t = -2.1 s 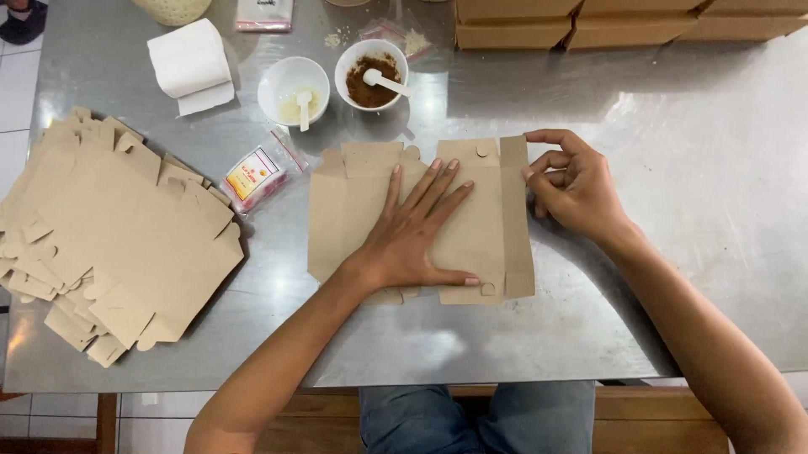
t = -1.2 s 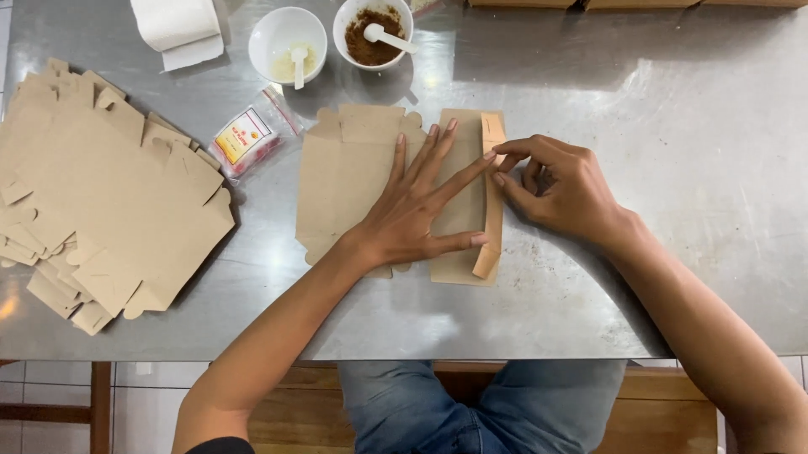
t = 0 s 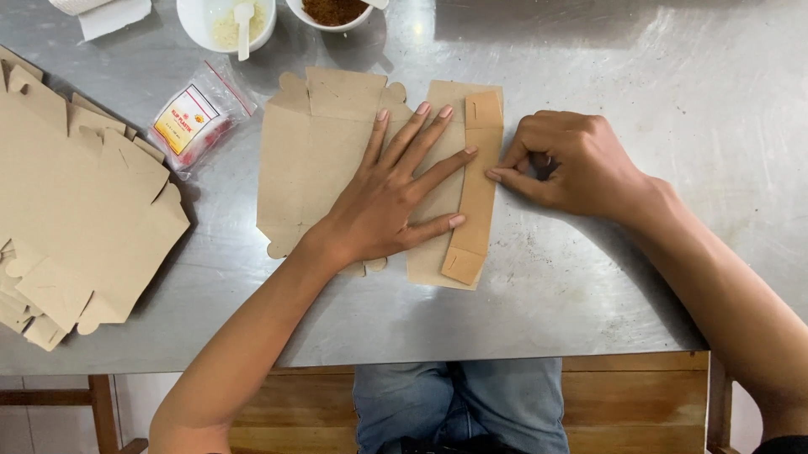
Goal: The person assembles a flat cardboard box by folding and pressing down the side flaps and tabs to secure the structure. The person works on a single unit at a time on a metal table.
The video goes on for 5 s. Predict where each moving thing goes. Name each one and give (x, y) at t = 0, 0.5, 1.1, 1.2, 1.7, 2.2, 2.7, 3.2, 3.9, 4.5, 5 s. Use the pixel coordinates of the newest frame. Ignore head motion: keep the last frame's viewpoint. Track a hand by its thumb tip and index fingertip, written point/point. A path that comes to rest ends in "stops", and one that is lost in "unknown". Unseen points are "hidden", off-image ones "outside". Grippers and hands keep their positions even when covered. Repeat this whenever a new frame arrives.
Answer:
right hand: (489, 174)/(517, 175) (478, 241)/(504, 222) (482, 190)/(519, 178) (485, 177)/(512, 168) (498, 129)/(513, 124) (481, 197)/(486, 113) (478, 259)/(474, 108) (479, 207)/(488, 88) (494, 133)/(500, 73) (479, 223)/(490, 85) (476, 260)/(483, 98)

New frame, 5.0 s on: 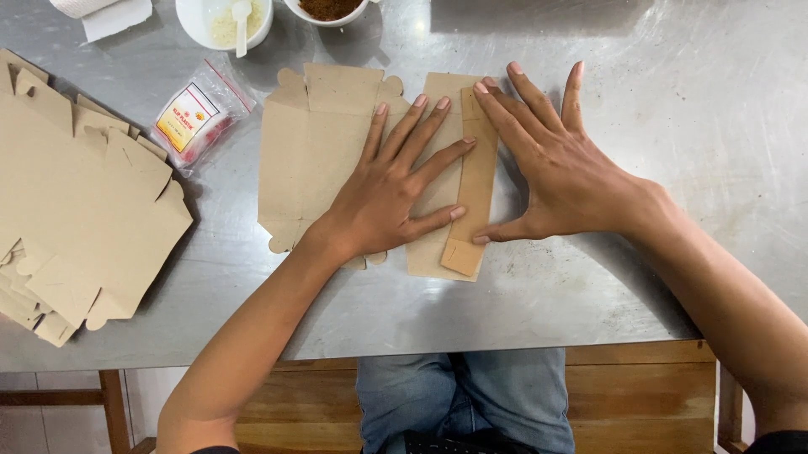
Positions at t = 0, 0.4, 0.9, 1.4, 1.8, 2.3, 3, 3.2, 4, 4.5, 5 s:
right hand: (475, 248)/(479, 85) (481, 196)/(495, 62) (488, 136)/(497, 77) (478, 179)/(488, 81) (476, 230)/(483, 80) (478, 217)/(483, 82) (494, 133)/(493, 84) (494, 124)/(494, 86) (475, 216)/(487, 78) (474, 231)/(479, 84) (483, 148)/(491, 78)

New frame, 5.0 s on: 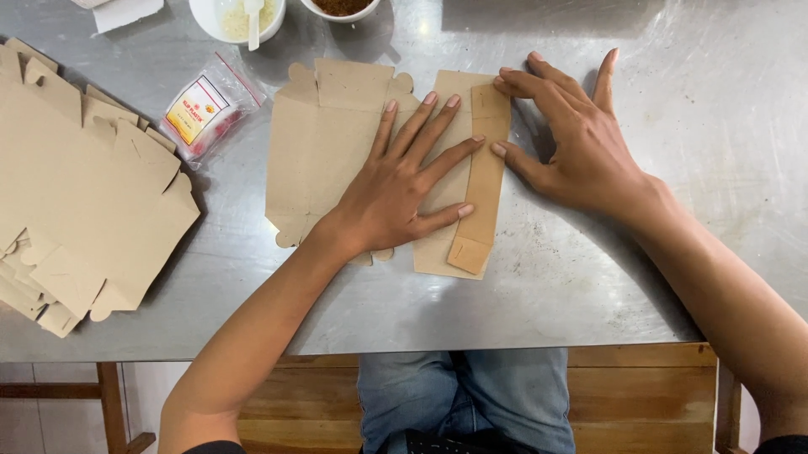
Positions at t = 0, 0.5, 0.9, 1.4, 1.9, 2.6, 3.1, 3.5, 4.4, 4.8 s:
flat brown cardboard box blank: (398, 166) (399, 166) (398, 165) (397, 167) (396, 172) (394, 186) (377, 229) (394, 205) (394, 187) (397, 187)
left hand: (472, 207)/(482, 135) (473, 206)/(483, 138) (472, 207)/(482, 137) (476, 208)/(477, 123) (469, 191)/(468, 113) (338, 197)/(274, 109) (291, 264)/(252, 242) (400, 249)/(382, 210) (461, 191)/(456, 158) (464, 190)/(460, 153)
right hand: (494, 147)/(503, 77) (499, 126)/(505, 83) (487, 181)/(499, 80) (476, 208)/(487, 96) (485, 187)/(503, 93) (580, 147)/(577, 145) (549, 178)/(538, 208) (526, 205)/(513, 225) (538, 128)/(531, 93) (537, 128)/(543, 85)

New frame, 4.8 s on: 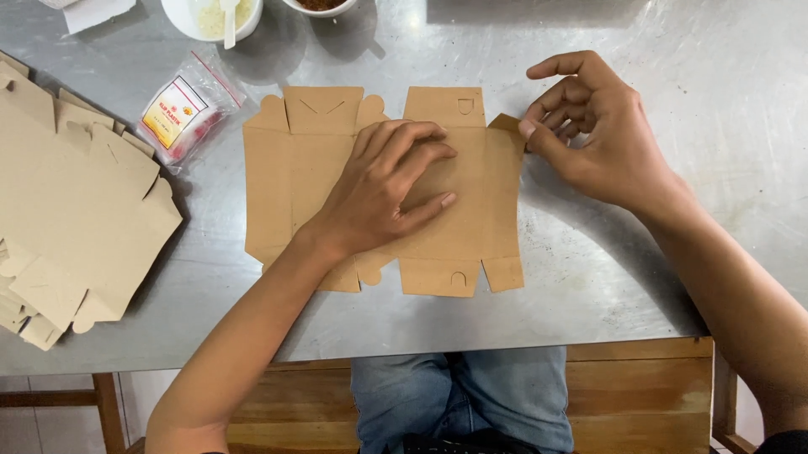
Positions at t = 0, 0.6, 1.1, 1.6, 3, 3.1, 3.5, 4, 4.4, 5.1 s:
left hand: (453, 193)/(449, 155) (457, 201)/(461, 147) (469, 229)/(475, 166) (472, 231)/(459, 166) (459, 222)/(450, 168) stops
right hand: (527, 127)/(533, 82) (536, 112)/(527, 77) (500, 138)/(496, 125) (474, 160)/(493, 124) (471, 189)/(488, 77) (472, 165)/(497, 66) (479, 148)/(507, 59) (474, 224)/(473, 102) (466, 260)/(452, 128) (470, 178)/(487, 77)

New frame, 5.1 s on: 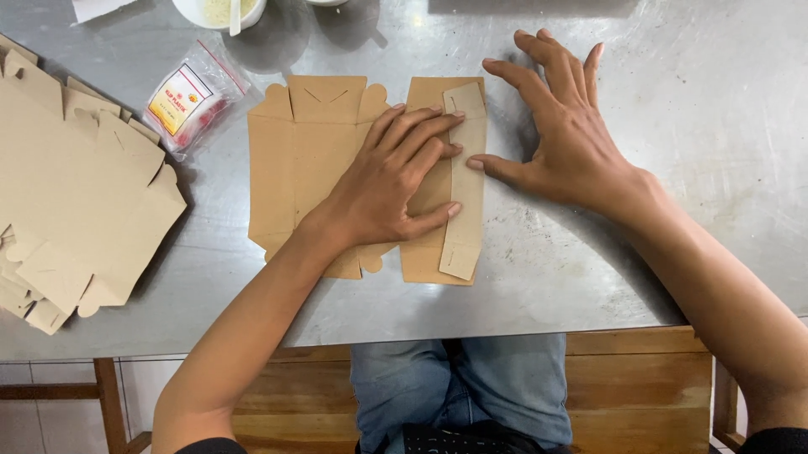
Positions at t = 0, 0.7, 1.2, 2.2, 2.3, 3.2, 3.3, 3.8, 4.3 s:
right hand: (471, 163)/(488, 62) (479, 155)/(488, 69) (470, 231)/(455, 109) (476, 163)/(488, 75) (478, 149)/(489, 72) (475, 193)/(481, 84) (474, 203)/(474, 90) (463, 244)/(450, 117) (477, 182)/(490, 71)

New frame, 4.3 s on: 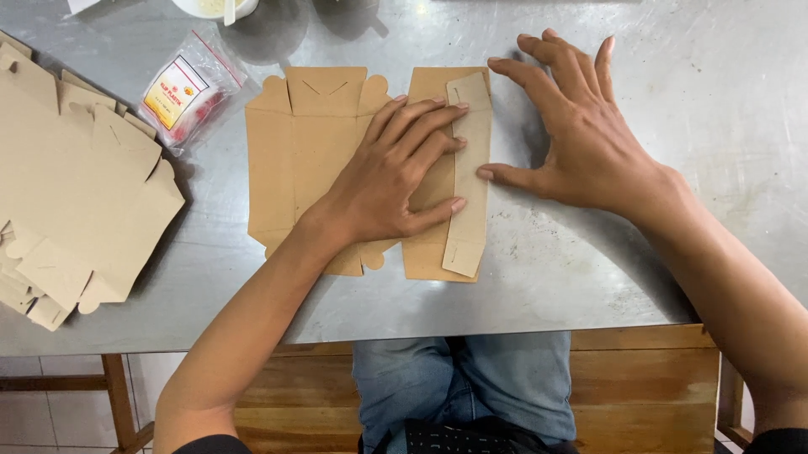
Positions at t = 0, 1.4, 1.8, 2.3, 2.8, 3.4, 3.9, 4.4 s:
flat brown cardboard box blank: (384, 173) (386, 173) (385, 174) (386, 173) (384, 180) (419, 198) (382, 174) (363, 193)
left hand: (467, 203)/(459, 146) (468, 202)/(457, 149) (466, 203)/(457, 152) (465, 203)/(454, 153) (431, 169)/(438, 119) (400, 208)/(388, 136) (190, 260)/(181, 258) (344, 137)/(326, 74)
right hand: (481, 177)/(496, 61) (469, 239)/(455, 107) (477, 205)/(475, 81) (485, 131)/(509, 45) (493, 157)/(455, 141) (533, 142)/(542, 154) (520, 157)/(548, 144) (490, 178)/(491, 140)

